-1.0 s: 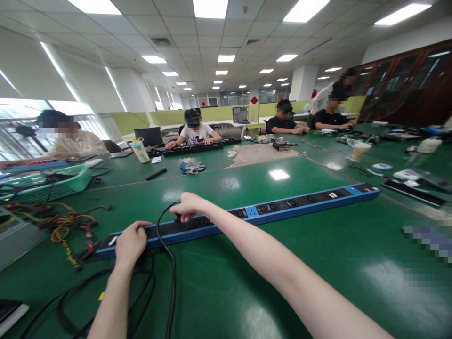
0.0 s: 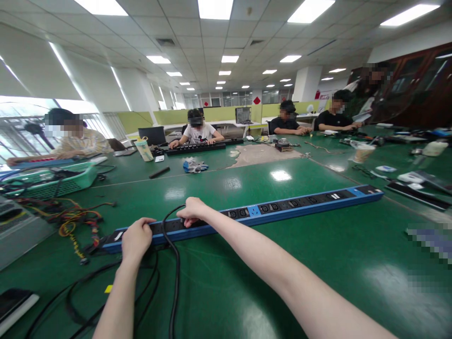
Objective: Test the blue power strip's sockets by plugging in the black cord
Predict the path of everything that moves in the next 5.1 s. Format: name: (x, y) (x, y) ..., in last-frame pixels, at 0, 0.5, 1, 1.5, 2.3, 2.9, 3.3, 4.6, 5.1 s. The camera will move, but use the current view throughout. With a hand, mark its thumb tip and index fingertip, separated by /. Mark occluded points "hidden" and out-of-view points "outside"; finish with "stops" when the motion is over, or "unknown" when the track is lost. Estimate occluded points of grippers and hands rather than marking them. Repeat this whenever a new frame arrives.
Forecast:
black power cord with plug: (178, 264) (177, 262) (177, 260) (178, 261) (192, 250) (202, 256) (214, 268) (227, 276) (226, 274)
left hand: (146, 225)/(153, 223) (147, 225)/(154, 223) (147, 225)/(154, 223) (148, 225)/(156, 222) (158, 209)/(165, 207) (231, 217)/(231, 227) (258, 243)/(257, 250) (202, 215)/(201, 220) (202, 217)/(201, 220)
right hand: (181, 221)/(183, 220) (181, 220)/(184, 220) (180, 219)/(183, 220) (180, 217)/(184, 222) (202, 199)/(203, 193) (227, 196)/(222, 194) (220, 196)/(223, 201) (218, 213)/(217, 208) (218, 214)/(218, 210)

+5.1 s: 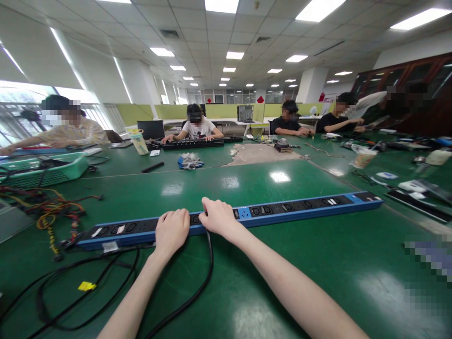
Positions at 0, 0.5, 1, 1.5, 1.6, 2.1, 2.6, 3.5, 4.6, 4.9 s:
black power cord with plug: (207, 281) (206, 281) (206, 280) (205, 283) (206, 283) (207, 272) (258, 273) (254, 277) (253, 279) (252, 276)
left hand: (188, 216)/(188, 219) (188, 215)/(188, 219) (188, 216)/(188, 219) (188, 215)/(188, 219) (188, 215)/(188, 219) (188, 215)/(188, 219) (189, 216)/(189, 219) (204, 215)/(205, 209) (243, 223)/(239, 206) (243, 223)/(239, 206)
right hand: (205, 214)/(205, 209) (204, 214)/(205, 210) (205, 207)/(210, 212) (205, 212)/(207, 208) (206, 212)/(207, 208) (208, 200)/(211, 198) (255, 198)/(259, 198) (245, 207)/(246, 205) stops

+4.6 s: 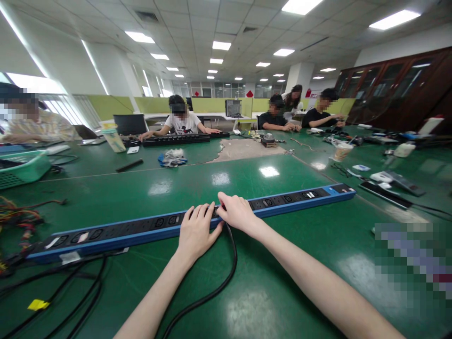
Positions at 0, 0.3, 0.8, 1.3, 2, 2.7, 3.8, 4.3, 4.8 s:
black power cord with plug: (229, 279) (228, 275) (229, 277) (245, 256) (275, 263) (275, 265) (273, 269) stops
right hand: (221, 206)/(221, 204) (222, 205)/(222, 204) (222, 205)/(221, 203) (235, 179)/(238, 179) (262, 197)/(264, 195) (260, 197)/(261, 195) (258, 200)/(263, 201) stops

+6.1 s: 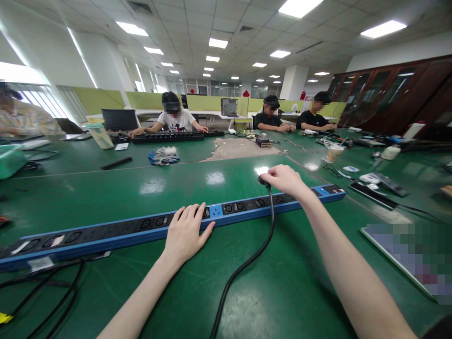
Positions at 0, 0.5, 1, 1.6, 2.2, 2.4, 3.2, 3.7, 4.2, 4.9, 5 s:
black power cord with plug: (263, 248) (290, 256) (288, 260) (241, 242) (248, 238) stops
right hand: (262, 177)/(272, 186) (279, 191)/(288, 195) (273, 195)/(269, 196) (272, 185)/(277, 184) (271, 189)/(276, 191) (272, 189)/(276, 192) (269, 190)/(275, 192) (267, 192)/(274, 195) (262, 186)/(272, 194) (267, 190)/(273, 193) (266, 189)/(273, 193)

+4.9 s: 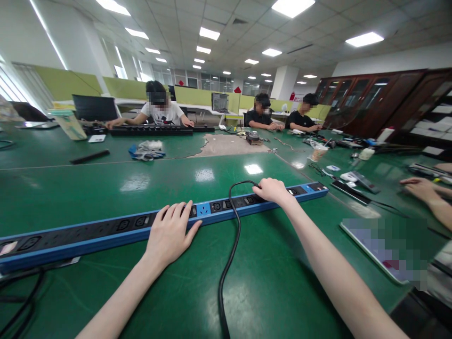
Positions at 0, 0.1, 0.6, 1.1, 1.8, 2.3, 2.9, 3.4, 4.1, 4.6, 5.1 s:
black power cord with plug: (238, 235) (237, 236) (237, 237) (237, 236) (238, 235) (238, 234) (238, 235) (235, 224) (251, 237) (249, 240) (275, 243)
right hand: (255, 188)/(262, 191) (255, 187)/(262, 191) (256, 188)/(262, 190) (254, 188)/(262, 192) (255, 191)/(263, 193) (255, 190)/(262, 193) (258, 188)/(264, 191) (265, 172)/(271, 177) (282, 175)/(285, 183) (282, 181)/(289, 183) (287, 193)/(287, 188)

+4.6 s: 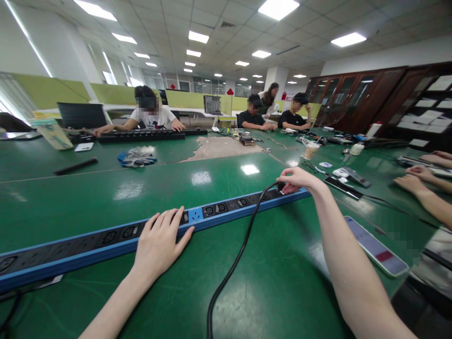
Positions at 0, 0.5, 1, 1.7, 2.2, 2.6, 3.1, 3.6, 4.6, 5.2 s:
black power cord with plug: (244, 243) (270, 245) (268, 246) (268, 248) (269, 248) (269, 248) (268, 247) (270, 247) hidden (297, 238)
right hand: (274, 181)/(281, 182) (280, 192)/(280, 187) (275, 194)/(274, 190) (273, 194)/(275, 191) (273, 196)/(274, 193) (270, 192)/(278, 194) stops

